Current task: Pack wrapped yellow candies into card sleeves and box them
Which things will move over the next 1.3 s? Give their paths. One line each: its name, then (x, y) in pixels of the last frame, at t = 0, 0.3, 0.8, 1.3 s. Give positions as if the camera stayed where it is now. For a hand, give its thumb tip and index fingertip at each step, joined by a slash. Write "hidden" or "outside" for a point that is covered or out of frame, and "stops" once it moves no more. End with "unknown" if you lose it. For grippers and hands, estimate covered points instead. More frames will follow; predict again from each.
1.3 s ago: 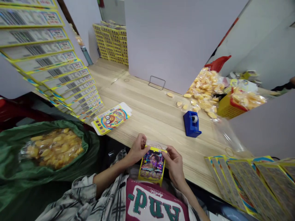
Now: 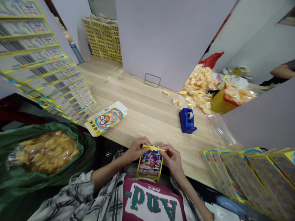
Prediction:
yellow printed card box: (150, 163) (152, 161) (152, 160) (141, 150)
left hand: (151, 148)/(150, 150) (154, 150)/(152, 144) (156, 147)/(156, 140) (148, 138)/(148, 132)
right hand: (159, 151)/(158, 151) (195, 126)/(196, 124) (191, 122)/(191, 124) (190, 131)/(189, 135)

